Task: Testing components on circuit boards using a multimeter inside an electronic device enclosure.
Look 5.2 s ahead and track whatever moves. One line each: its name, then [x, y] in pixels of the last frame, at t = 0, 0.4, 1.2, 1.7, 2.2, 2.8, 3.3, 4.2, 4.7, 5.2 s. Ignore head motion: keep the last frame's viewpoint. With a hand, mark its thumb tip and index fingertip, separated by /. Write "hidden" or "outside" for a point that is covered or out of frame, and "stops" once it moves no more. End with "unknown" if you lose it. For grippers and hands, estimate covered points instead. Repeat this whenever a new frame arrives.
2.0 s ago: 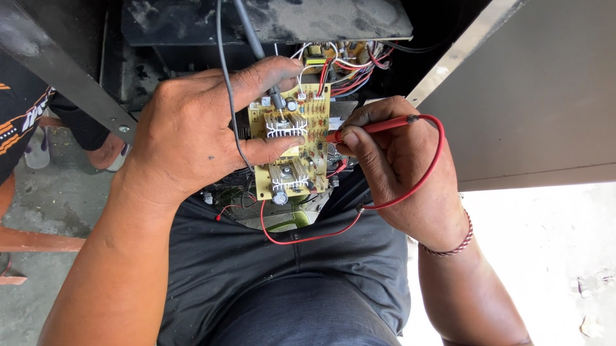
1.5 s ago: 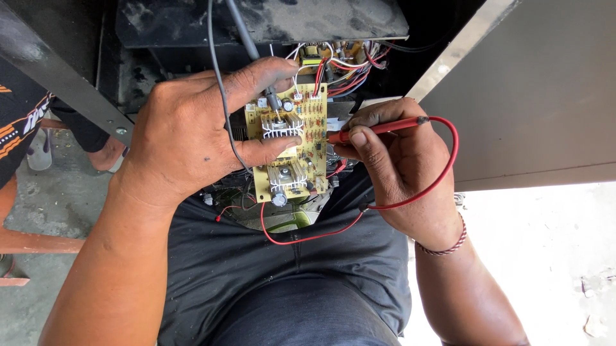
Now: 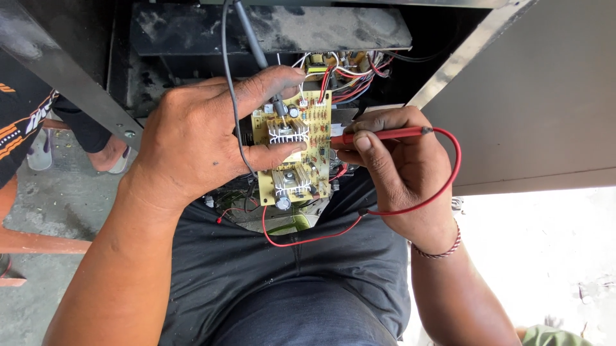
red multimeter probe: [379, 136] [380, 149] [385, 154] [409, 168] [381, 197] [353, 133] [341, 117] [341, 120] [350, 120] [353, 187]
right hand: [365, 138]/[366, 133] [366, 152]/[366, 145] [374, 155]/[374, 144] [402, 165]/[399, 157] [378, 199]/[365, 189] [356, 131]/[346, 128] [335, 107]/[339, 121] [334, 111]/[339, 125] [356, 111]/[353, 125] [346, 182]/[352, 179]

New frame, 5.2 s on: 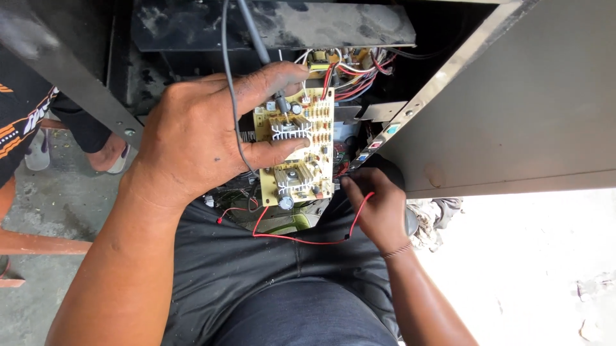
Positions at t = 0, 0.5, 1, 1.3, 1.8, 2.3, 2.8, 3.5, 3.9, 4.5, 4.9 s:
red multimeter probe: [354, 185] [354, 179] [355, 179] [355, 179] [356, 179] [354, 179] [355, 180] [355, 182] [355, 182] [401, 194] [380, 150]
right hand: [346, 180]/[353, 178] [341, 177]/[349, 173] [344, 178]/[349, 169] [343, 177]/[352, 172] [346, 176]/[355, 172] [345, 174]/[351, 167] [345, 174]/[346, 164] [347, 172]/[345, 164] [346, 174]/[346, 165] [483, 164]/[394, 158] [369, 157]/[378, 147]

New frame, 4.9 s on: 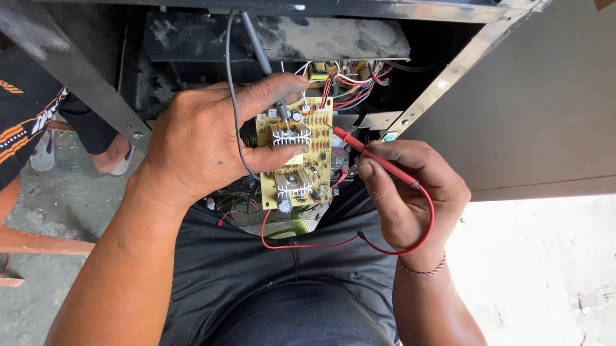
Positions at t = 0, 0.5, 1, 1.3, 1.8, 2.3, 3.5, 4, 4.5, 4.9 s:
red multimeter probe: [375, 158] [370, 159] [354, 126] [346, 121] [348, 119] [348, 121] [374, 199] [361, 205] [357, 201] [365, 192]
right hand: [365, 165]/[374, 155] [360, 164]/[362, 149] [341, 128]/[337, 118] [334, 122]/[330, 116] [335, 121]/[332, 112] [337, 126]/[335, 116] [358, 199]/[364, 185] [348, 203]/[347, 185] [344, 200]/[342, 183] [350, 191]/[350, 173]

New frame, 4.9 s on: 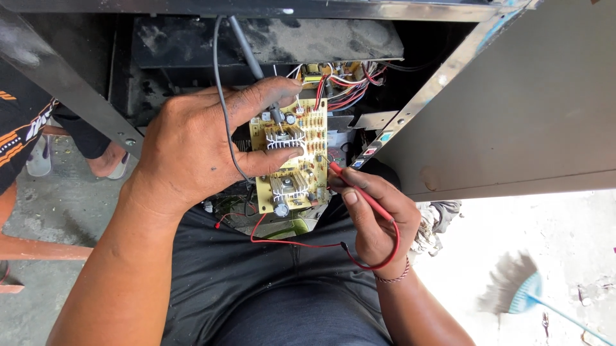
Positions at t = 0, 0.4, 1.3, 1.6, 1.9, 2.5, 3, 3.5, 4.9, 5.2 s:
red multimeter probe: [362, 192] [365, 184] [364, 186] [363, 185] [365, 183] [384, 187] [386, 217] [349, 245] [333, 242] [334, 241]
right hand: [347, 192]/[346, 173] [354, 186]/[350, 169] [355, 188]/[355, 172] [352, 186]/[354, 171] [354, 185]/[358, 165] [372, 189]/[377, 170] [372, 217]/[378, 197] [337, 246]/[335, 228] [321, 242]/[322, 222] [320, 240]/[317, 220]

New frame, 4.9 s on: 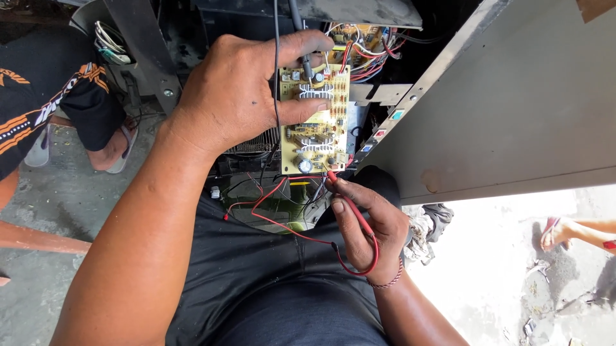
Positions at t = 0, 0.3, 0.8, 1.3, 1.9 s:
red multimeter probe: [350, 204] [352, 201] [355, 197] [350, 195] [357, 185]
right hand: [339, 203]/[340, 185] [339, 199]/[336, 182] [343, 196]/[343, 178] [336, 192]/[337, 177] [344, 181]/[341, 167]

